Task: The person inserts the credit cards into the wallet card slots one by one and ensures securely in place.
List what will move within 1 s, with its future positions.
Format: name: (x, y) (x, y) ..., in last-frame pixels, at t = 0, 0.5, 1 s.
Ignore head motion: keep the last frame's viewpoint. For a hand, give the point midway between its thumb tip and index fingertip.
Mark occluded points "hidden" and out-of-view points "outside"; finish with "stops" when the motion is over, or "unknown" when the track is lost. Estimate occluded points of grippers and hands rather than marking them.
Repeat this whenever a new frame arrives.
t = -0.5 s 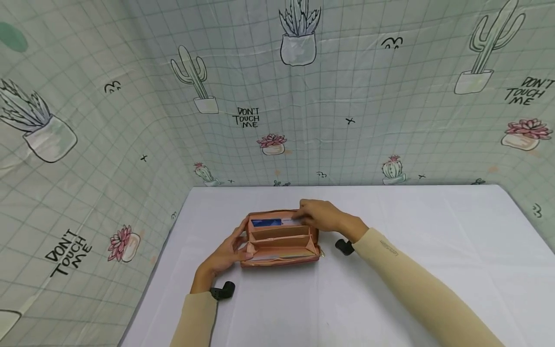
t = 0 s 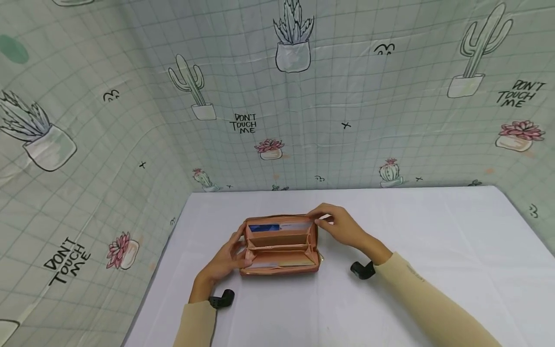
right hand: (312, 218) (349, 229) (372, 236)

